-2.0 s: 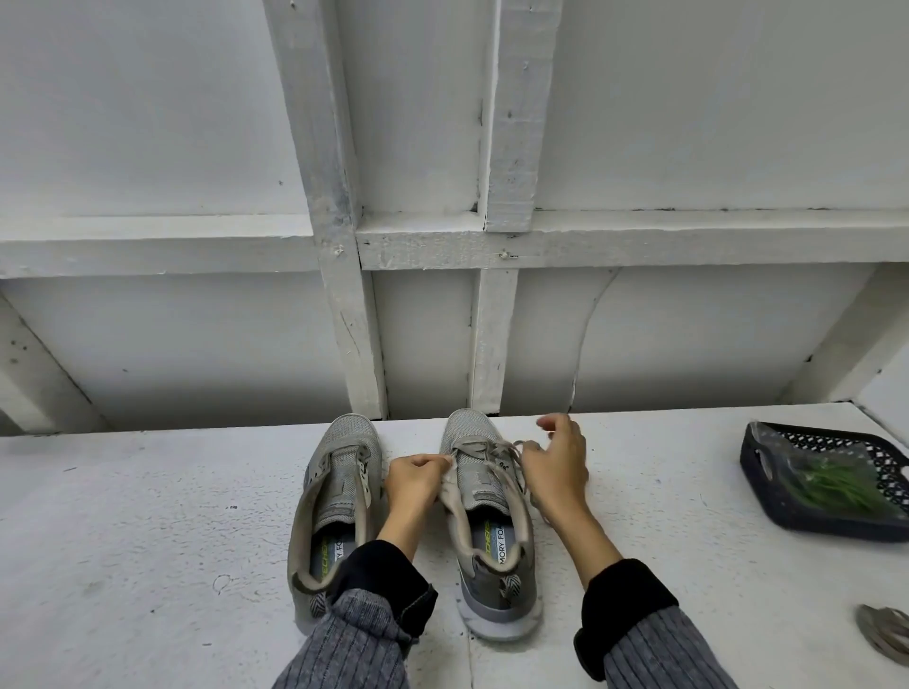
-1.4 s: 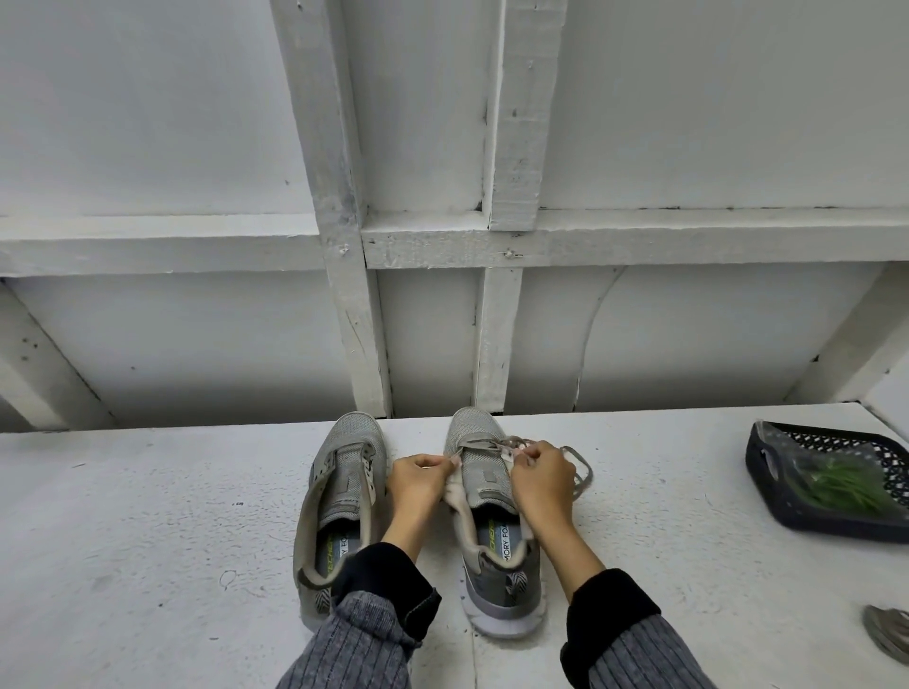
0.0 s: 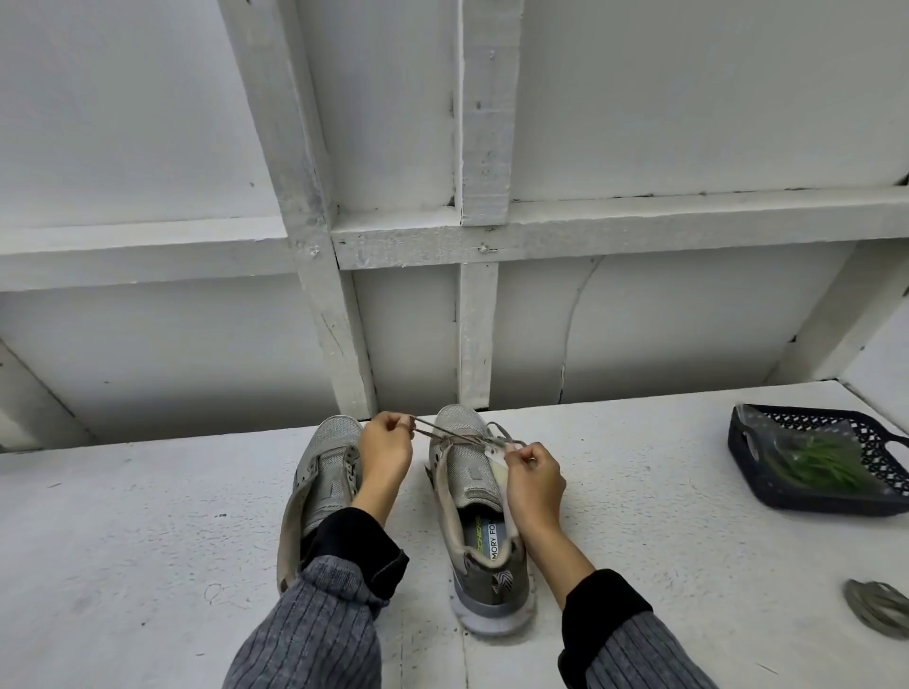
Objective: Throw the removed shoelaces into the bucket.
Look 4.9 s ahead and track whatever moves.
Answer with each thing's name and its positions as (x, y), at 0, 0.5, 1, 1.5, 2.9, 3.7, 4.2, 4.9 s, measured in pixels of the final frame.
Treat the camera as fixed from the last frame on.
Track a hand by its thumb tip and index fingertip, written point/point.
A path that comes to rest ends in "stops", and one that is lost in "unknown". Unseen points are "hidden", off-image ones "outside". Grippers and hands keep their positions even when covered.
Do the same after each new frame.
gray shoelace: (463, 438) (475, 439) (488, 439) (458, 432) (479, 434) (458, 440) (486, 442) (452, 444)
left hand: (404, 418)/(414, 424) (435, 417)/(451, 403) (475, 441)/(476, 442) (387, 375)/(397, 380) (460, 418)/(468, 430) (418, 431)/(418, 442) (471, 442)/(473, 438) (412, 460)/(421, 459)

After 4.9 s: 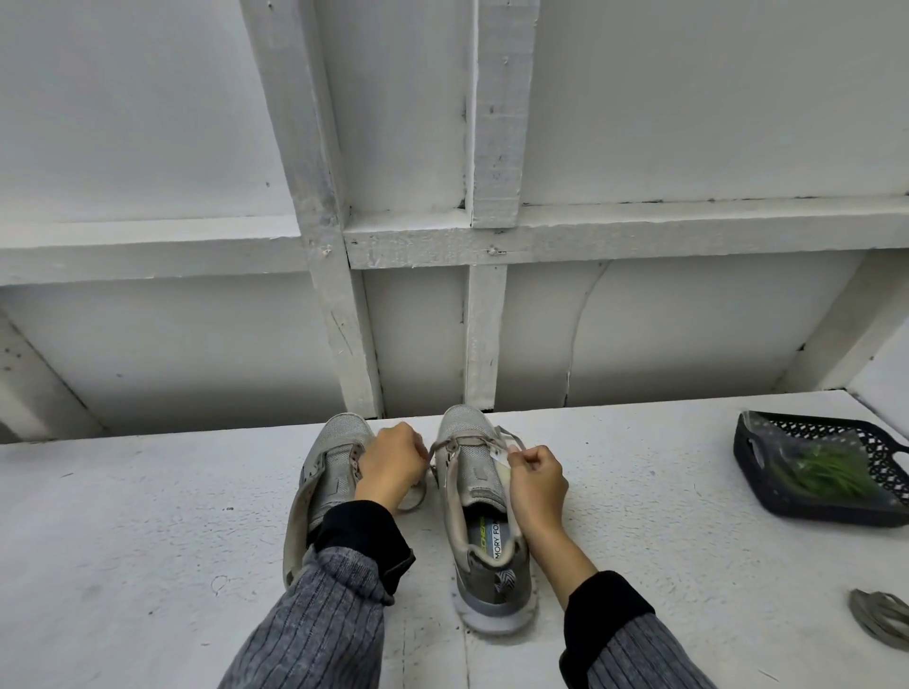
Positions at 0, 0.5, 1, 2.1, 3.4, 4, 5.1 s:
gray shoelace: (457, 443) (465, 442) (463, 442) (457, 440) (451, 434) (423, 432) (418, 428)
left hand: (418, 459)/(426, 458) (453, 441)/(453, 440) (431, 429)/(434, 436) (453, 431)/(453, 437) (445, 428)/(447, 424) (386, 379)/(400, 386) (421, 428)/(434, 431)
right hand: (514, 449)/(514, 464) (512, 449)/(509, 464) (499, 455)/(497, 452) stops

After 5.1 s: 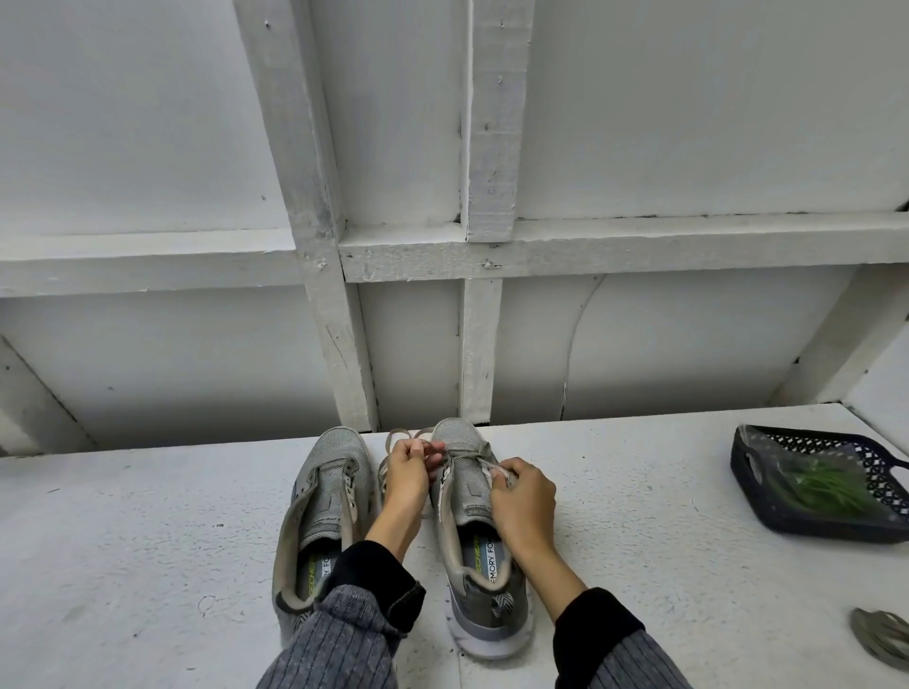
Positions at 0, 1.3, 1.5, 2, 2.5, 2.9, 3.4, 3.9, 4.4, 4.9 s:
left hand: (416, 442)/(429, 446) (425, 441)/(434, 450) (424, 441)/(435, 450) (423, 443)/(435, 453) (441, 456)/(434, 451) (424, 448)/(427, 451) (421, 436)/(422, 439) (425, 447)/(417, 450) (430, 446)/(435, 440) (400, 435)/(406, 437)
right hand: (499, 472)/(491, 470) (488, 456)/(482, 456) (497, 454)/(494, 452) (537, 477)/(529, 458) (479, 476)/(484, 466) (485, 471)/(490, 468) (485, 475)/(490, 469) stops

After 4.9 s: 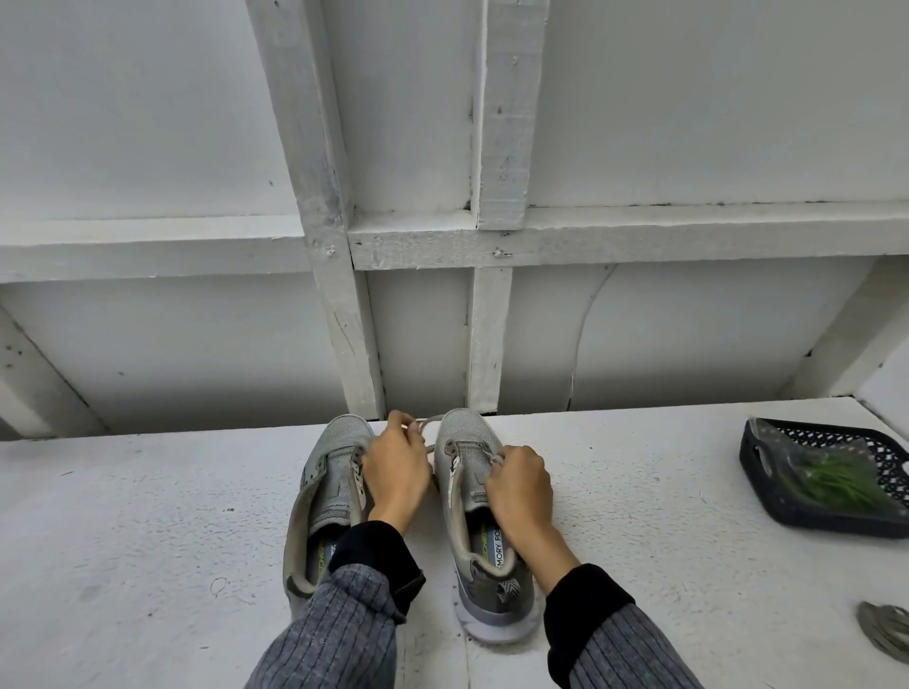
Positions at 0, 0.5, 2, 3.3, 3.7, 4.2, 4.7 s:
gray sneaker: (487, 524) (540, 510) (549, 523) stops
gray shoelace: (422, 432) (426, 461) (420, 458) (452, 451) (453, 446) (462, 484) (443, 501)
left hand: (408, 423)/(414, 426) (417, 409)/(424, 414) (425, 413)/(425, 404) (424, 408)/(430, 408) (439, 429)/(462, 431) (446, 493)/(455, 516) (408, 388)/(438, 443)
right hand: (499, 464)/(499, 459) (562, 444)/(558, 446) (424, 448)/(422, 434) (481, 433)/(498, 459) (466, 450)/(464, 472) (484, 438)/(493, 457) (469, 459)/(483, 479)

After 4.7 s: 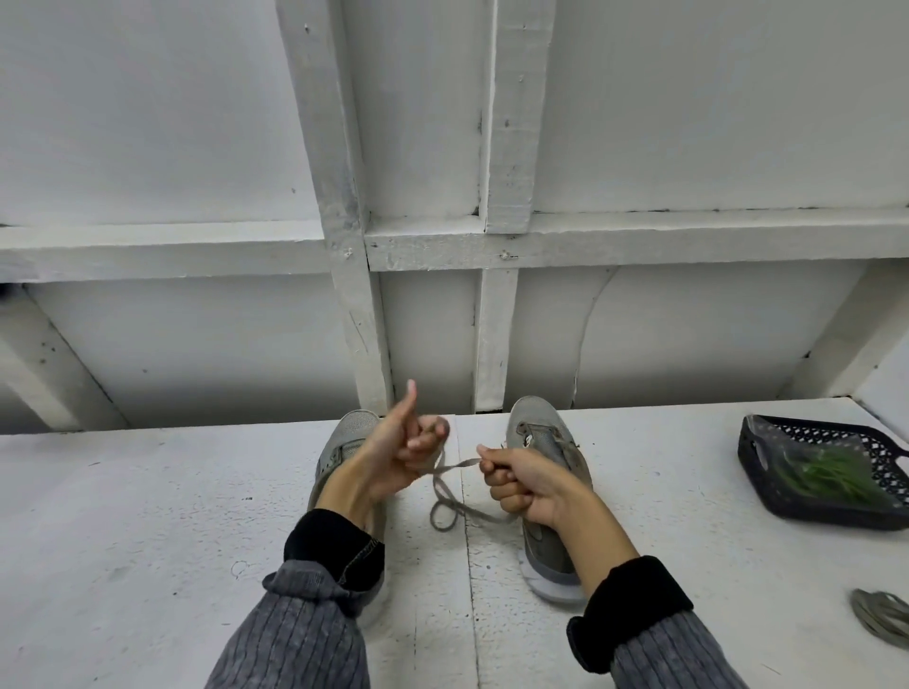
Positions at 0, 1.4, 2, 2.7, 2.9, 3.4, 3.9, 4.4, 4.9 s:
gray shoelace: (452, 486) (495, 471) (455, 461) (444, 435) (454, 455) (468, 451) (435, 425) (455, 432) (459, 426)
left hand: (419, 381)/(448, 431) (464, 459)/(463, 487) (446, 409)/(445, 446) (431, 392)/(430, 412) (458, 421)/(455, 455) (476, 421)/(477, 455) (423, 403)/(407, 421) (445, 406)/(433, 422) (454, 405)/(447, 422)
right hand: (476, 449)/(489, 466) (499, 437)/(508, 453) (492, 431)/(505, 452) (473, 437)/(480, 445) (478, 430)/(474, 429) (478, 437)/(486, 435) (470, 424)/(467, 425) (469, 425)/(463, 428) (465, 418)/(470, 423)

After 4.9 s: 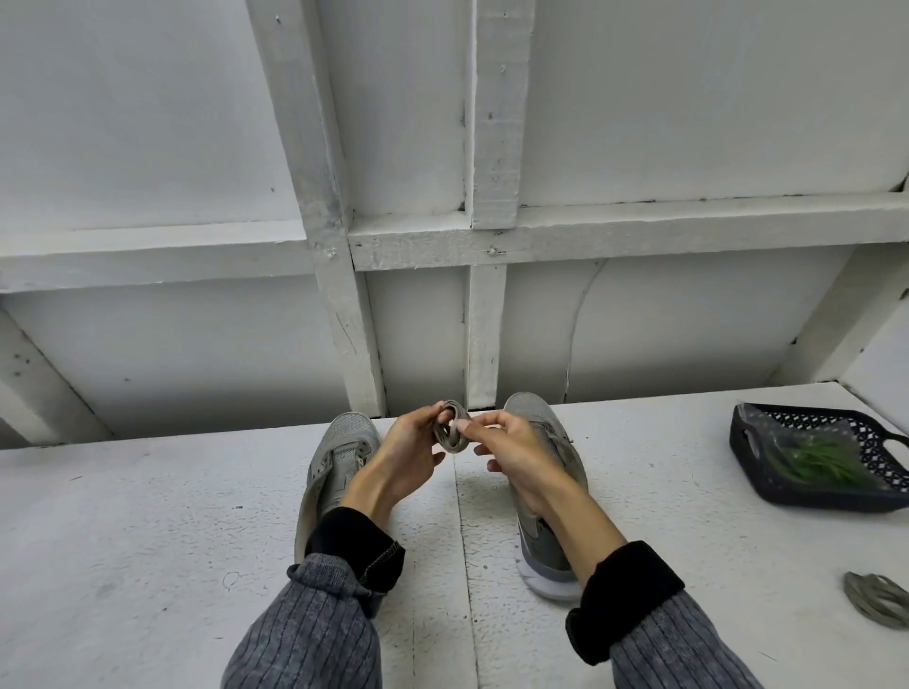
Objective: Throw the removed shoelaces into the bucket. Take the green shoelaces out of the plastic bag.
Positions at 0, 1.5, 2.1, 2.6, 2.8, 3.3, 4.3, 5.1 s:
gray shoelace: (452, 426) (624, 428) (906, 595) (881, 595) outside outside outside hidden
gray shoelace: (878, 599) (878, 599) (878, 599) (881, 614) outside outside outside hidden
left hand: (446, 406)/(439, 423) (612, 414)/(610, 430) (889, 578)/(884, 595) (857, 591)/(864, 590) (908, 631)/(898, 624) outside outside outside
right hand: (457, 419)/(463, 423) (643, 430)/(651, 432) outside (908, 609)/(898, 603) outside outside outside outside

